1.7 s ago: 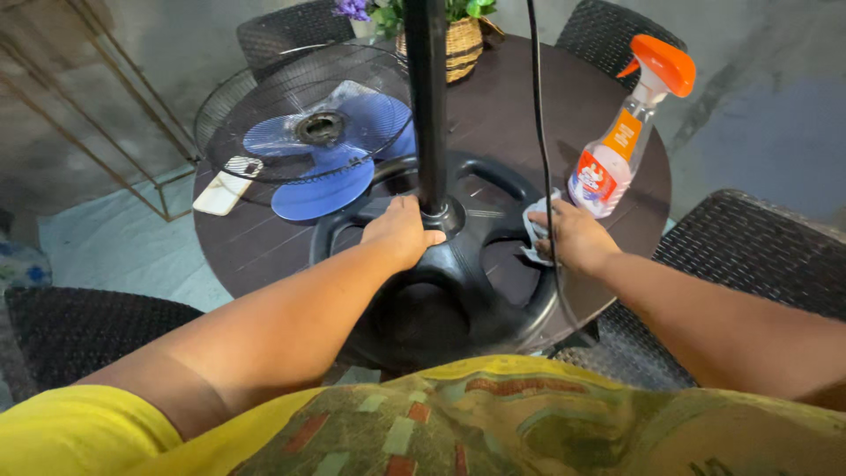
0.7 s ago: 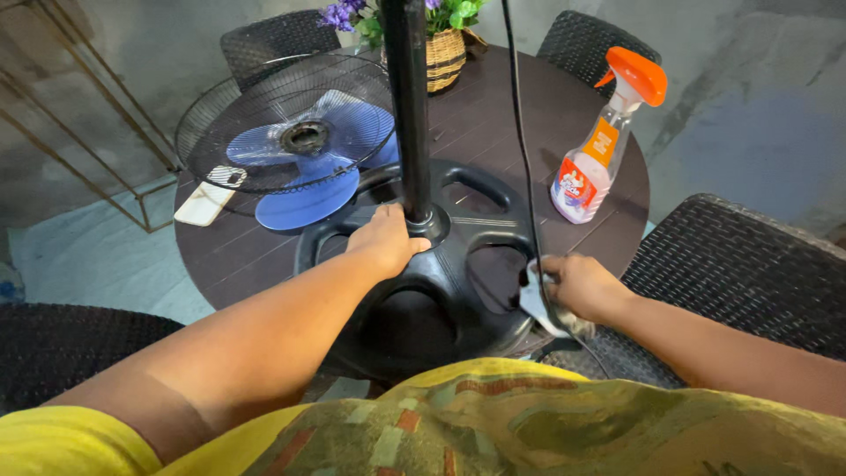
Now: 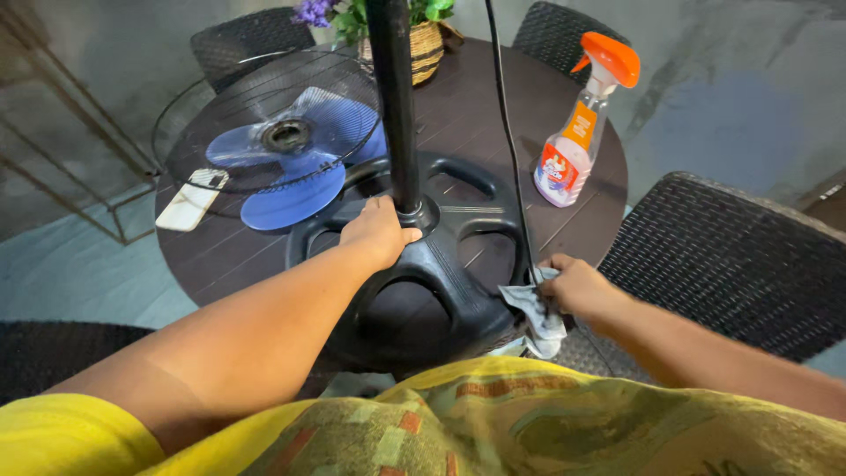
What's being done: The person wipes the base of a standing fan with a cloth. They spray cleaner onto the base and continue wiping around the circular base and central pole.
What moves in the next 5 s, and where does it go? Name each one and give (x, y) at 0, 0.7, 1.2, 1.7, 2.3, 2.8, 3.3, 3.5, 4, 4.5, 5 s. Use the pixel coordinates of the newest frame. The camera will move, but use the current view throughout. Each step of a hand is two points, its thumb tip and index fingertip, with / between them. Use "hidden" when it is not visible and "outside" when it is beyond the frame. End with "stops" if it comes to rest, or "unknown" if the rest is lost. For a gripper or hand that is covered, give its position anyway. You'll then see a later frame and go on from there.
light grey cleaning cloth: (537, 315) (494, 307) (520, 296) (471, 268) (437, 262) (359, 291) (438, 338) (471, 298) (437, 292) (431, 273) (441, 351)
left hand: (419, 234)/(388, 206) (395, 289)/(369, 227) (354, 320)/(360, 253) (353, 326)/(357, 259) (328, 325)/(324, 284) (312, 324)/(309, 283) (328, 342)/(342, 298) (340, 352)/(347, 297) (346, 354)/(347, 303) (350, 347)/(351, 297) (353, 347)/(355, 298)
right hand: (541, 291)/(536, 280) (500, 348)/(482, 321) (507, 324)/(496, 290) (468, 319)/(444, 271) (412, 309)/(389, 282) (332, 340)/(312, 314) (433, 390)/(406, 364) (477, 338)/(461, 300) (452, 324)/(433, 290) (428, 313)/(411, 266) (408, 428)/(397, 374)

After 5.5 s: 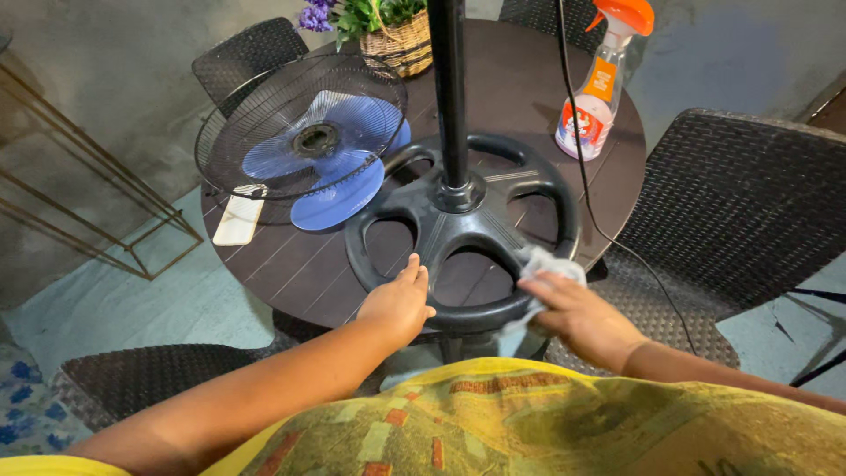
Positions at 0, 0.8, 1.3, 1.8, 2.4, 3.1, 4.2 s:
light grey cleaning cloth: (545, 278) (515, 306) (520, 298) (478, 301) (490, 330) (524, 288) (537, 257)
left hand: (429, 316)/(419, 271) (428, 317)/(418, 273) (412, 312)/(421, 274) (396, 304)/(426, 276) (399, 305)/(425, 275) (443, 313)/(414, 255) (444, 316)/(414, 257)
right hand: (551, 329)/(534, 322) (519, 344)/(498, 313) (537, 333)/(513, 305) (489, 343)/(485, 315) (512, 350)/(502, 314) (542, 265)/(571, 238) (545, 258)/(562, 230)

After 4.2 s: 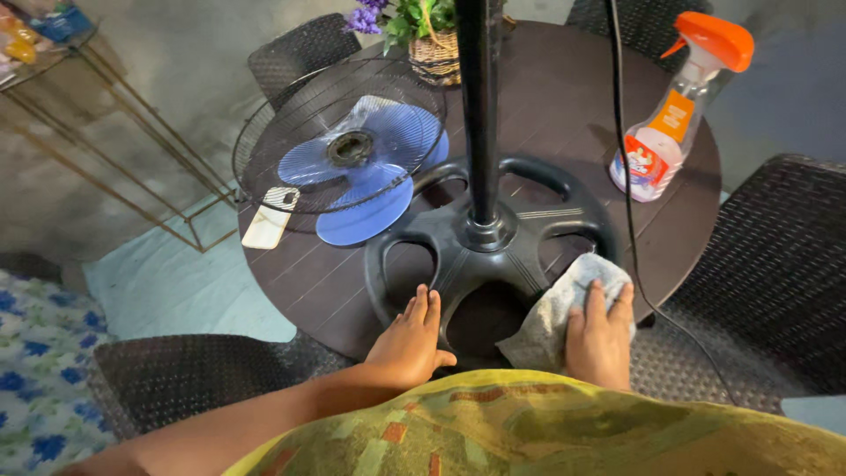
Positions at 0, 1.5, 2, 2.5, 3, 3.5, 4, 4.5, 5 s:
light grey cleaning cloth: (566, 309) (568, 328) (513, 365) (501, 370) (499, 375) (461, 370) (451, 367) (455, 334) (507, 360)
left hand: (452, 361)/(430, 292) (453, 362)/(430, 295) (443, 358)/(430, 301) (374, 368)/(395, 325) (375, 365)/(396, 323) (370, 365)/(390, 323) (378, 365)/(398, 324) (375, 356)/(394, 295) (381, 359)/(406, 320)
right hand: (575, 312)/(599, 283) (579, 292)/(600, 265) (511, 410)/(502, 356) (465, 388)/(453, 345) (478, 401)/(480, 364) (445, 387)/(451, 362) (409, 386)/(400, 342) (418, 315)/(430, 264) (500, 396)/(481, 348)

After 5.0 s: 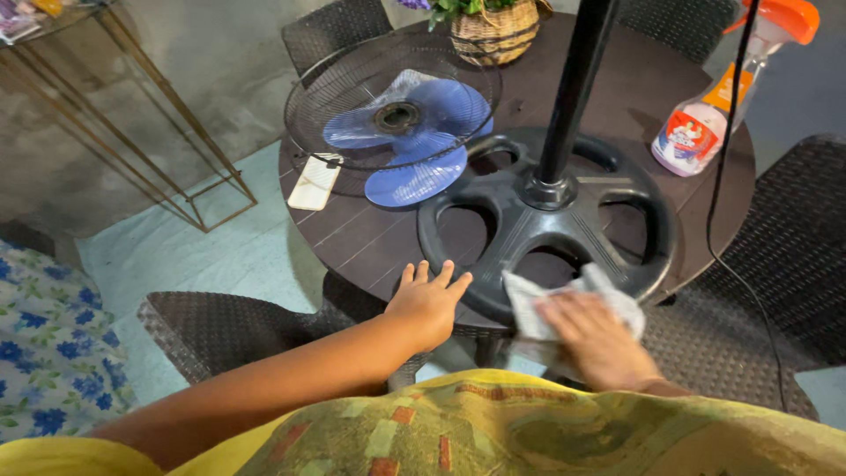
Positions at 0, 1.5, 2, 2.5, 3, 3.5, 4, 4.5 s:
light grey cleaning cloth: (571, 309) (640, 261) (662, 214) (635, 205) (648, 253) (648, 270) (611, 275) (657, 253)
left hand: (444, 310)/(467, 274) (518, 261)/(506, 209) (532, 249)/(518, 204) (531, 249)/(516, 205) (517, 254)/(512, 206) (533, 200)/(509, 146) (534, 216)/(510, 175) (531, 224)/(507, 180)
right hand: (563, 344)/(545, 299) (641, 233)/(668, 204) (629, 170)/(637, 156) (564, 216)/(576, 178) (618, 280)/(612, 244) (649, 294)/(649, 277) (609, 309)/(609, 272) (642, 284)/(660, 254)

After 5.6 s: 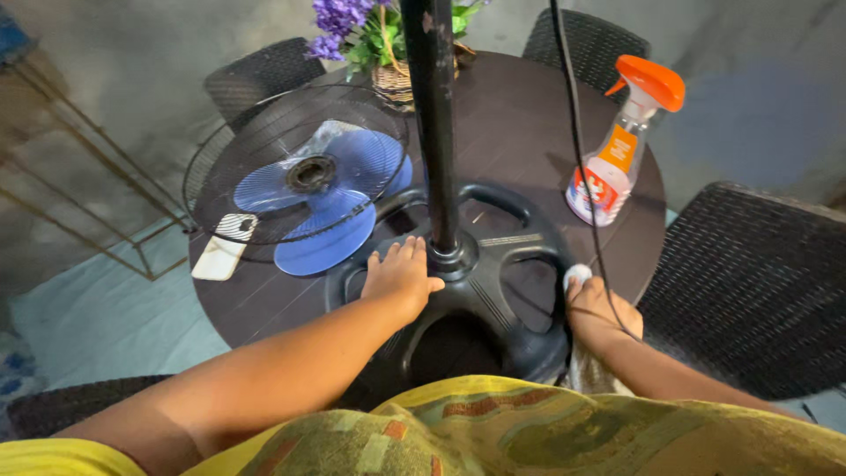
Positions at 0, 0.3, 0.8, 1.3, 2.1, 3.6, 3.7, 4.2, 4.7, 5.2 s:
light grey cleaning cloth: (583, 317) (531, 347) (525, 347) (459, 299) (383, 348) (390, 369) (444, 366) (530, 339) (542, 344) (474, 276)
left hand: (439, 283)/(417, 239) (438, 287)/(414, 241) (409, 334)/(393, 280) (379, 365)/(369, 316) (332, 391)/(321, 341) (354, 390)/(357, 330) (363, 390)/(374, 334) (405, 376)/(414, 348) (415, 376)/(416, 308) (406, 369)/(405, 302)
right hand: (574, 278)/(587, 296) (531, 335)/(545, 341) (533, 395)/(525, 373) (477, 337)/(457, 322) (390, 386)/(366, 360) (405, 423)/(392, 368) (461, 423)/(442, 367) (540, 386)/(540, 349) (546, 380)/(545, 346) (478, 318)/(474, 277)

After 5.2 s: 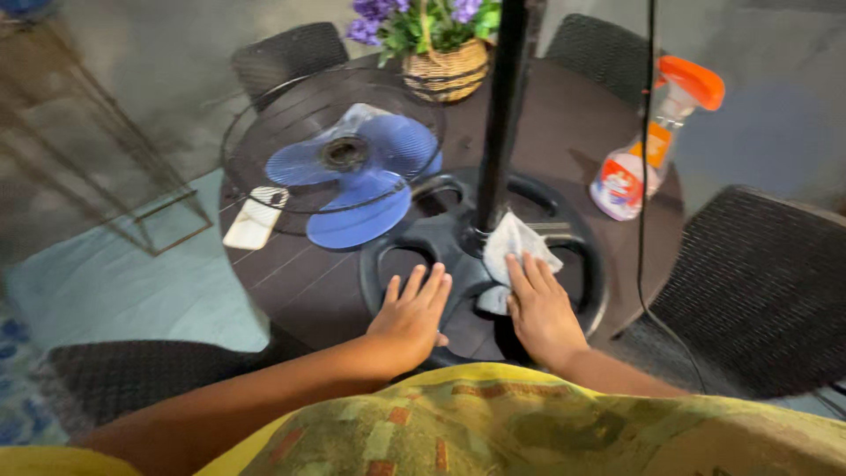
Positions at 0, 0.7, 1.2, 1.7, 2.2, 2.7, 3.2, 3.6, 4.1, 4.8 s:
light grey cleaning cloth: (513, 258) (521, 255) (568, 331) (581, 301) (574, 300) (578, 242) (569, 251) (560, 253) (527, 251) (474, 249)
left hand: (441, 343)/(444, 278) (448, 342)/(450, 279) (448, 349)/(449, 280) (449, 344)/(450, 279) (445, 345)/(447, 280) (446, 343)/(450, 278) (447, 345)/(451, 278) (448, 343)/(451, 277) (445, 343)/(449, 277) (423, 348)/(410, 290)
right hand: (515, 298)/(513, 259) (509, 283)/(521, 248) (566, 377)/(563, 351) (595, 323)/(598, 303) (588, 299)/(607, 273) (571, 251)/(562, 231) (588, 252)/(582, 227) (567, 245)/(557, 226) (524, 284)/(522, 248) (482, 284)/(472, 254)

